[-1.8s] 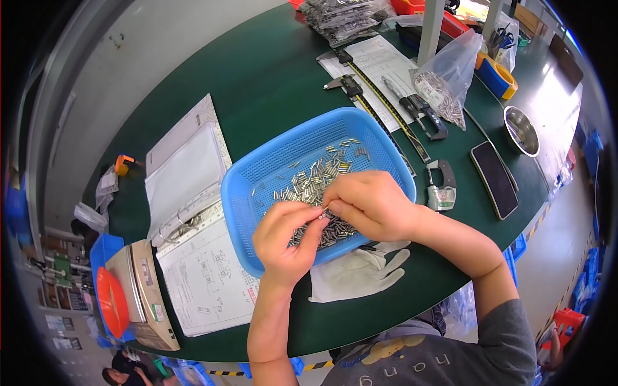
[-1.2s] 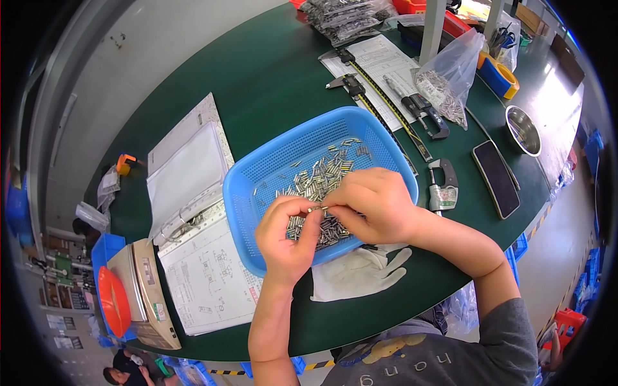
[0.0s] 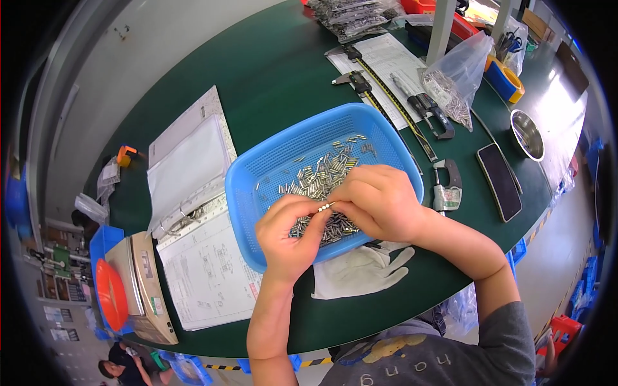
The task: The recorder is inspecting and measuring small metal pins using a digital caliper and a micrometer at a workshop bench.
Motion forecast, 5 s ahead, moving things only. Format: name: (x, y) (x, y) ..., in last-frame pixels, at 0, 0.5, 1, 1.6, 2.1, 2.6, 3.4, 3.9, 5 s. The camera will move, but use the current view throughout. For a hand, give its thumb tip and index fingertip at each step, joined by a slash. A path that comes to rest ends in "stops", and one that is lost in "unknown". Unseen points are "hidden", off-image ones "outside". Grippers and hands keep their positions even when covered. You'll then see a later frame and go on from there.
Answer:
thin silver gauge pin: (332, 204) (336, 197) hidden hidden hidden (329, 209) (328, 209) hidden (351, 191)
left hand: (326, 211)/(319, 204) (329, 209)/(324, 204) (329, 212)/(328, 199) (324, 208)/(322, 197) (323, 207)/(318, 202) (314, 210)/(312, 203) (316, 212)/(315, 205) (323, 209)/(317, 199) (335, 185)/(334, 177)
right hand: (341, 204)/(338, 197) (347, 194)/(343, 189) (346, 194)/(340, 192) (345, 200)/(342, 195) (348, 194)/(350, 192) (344, 214)/(345, 212) (340, 214)/(343, 206) (342, 180)/(350, 180) (358, 192)/(354, 183)

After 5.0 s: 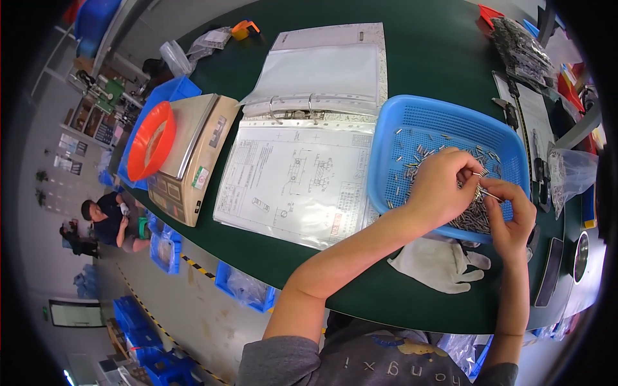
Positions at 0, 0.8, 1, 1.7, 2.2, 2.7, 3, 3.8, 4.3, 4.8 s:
thin silver gauge pin: (491, 194) (485, 196) (483, 196) (552, 226) (443, 265) (438, 252) stops
black-handled pin gauge: (464, 249) (464, 249) (464, 249) (464, 249) (464, 249) (464, 249) (463, 248) (457, 257) (455, 255) (446, 265)
left hand: (473, 180)/(478, 173) (476, 175)/(477, 171) (482, 177)/(476, 177) (442, 197)/(431, 190) (428, 196)/(426, 190) (442, 186)/(440, 186) (446, 185)/(446, 185) (460, 191)/(453, 191) stops
right hand: (490, 198)/(493, 190) (491, 199)/(491, 193) (489, 198)/(490, 195) (545, 229)/(544, 238) (435, 276)/(453, 273) (473, 255)/(479, 257) (460, 258)/(466, 256) (463, 263)/(469, 262) (461, 263)/(467, 262) (454, 272)/(459, 268)

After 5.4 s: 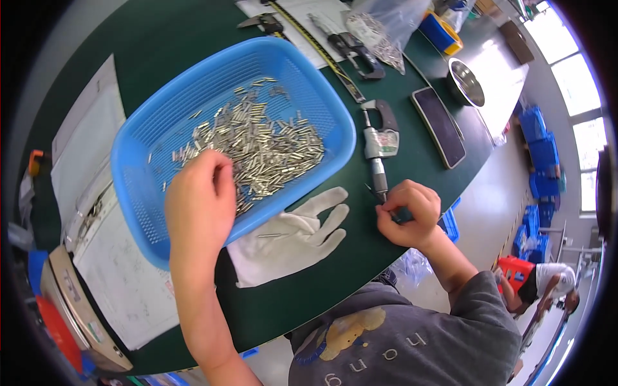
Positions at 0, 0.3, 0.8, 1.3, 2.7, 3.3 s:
black-handled pin gauge: (382, 200) (393, 243) (388, 239) (389, 232) (396, 224) (395, 230)
left hand: (227, 169)/(226, 169) (216, 173)/(217, 170) (210, 175)/(213, 173) (209, 175)/(212, 174) (212, 175)/(216, 167) (216, 174)/(219, 167)
right hand: (386, 206)/(392, 206) (385, 244)/(396, 246) (385, 243)/(376, 233) (385, 235)/(382, 228) (391, 225)/(390, 219) (391, 231)/(390, 227)

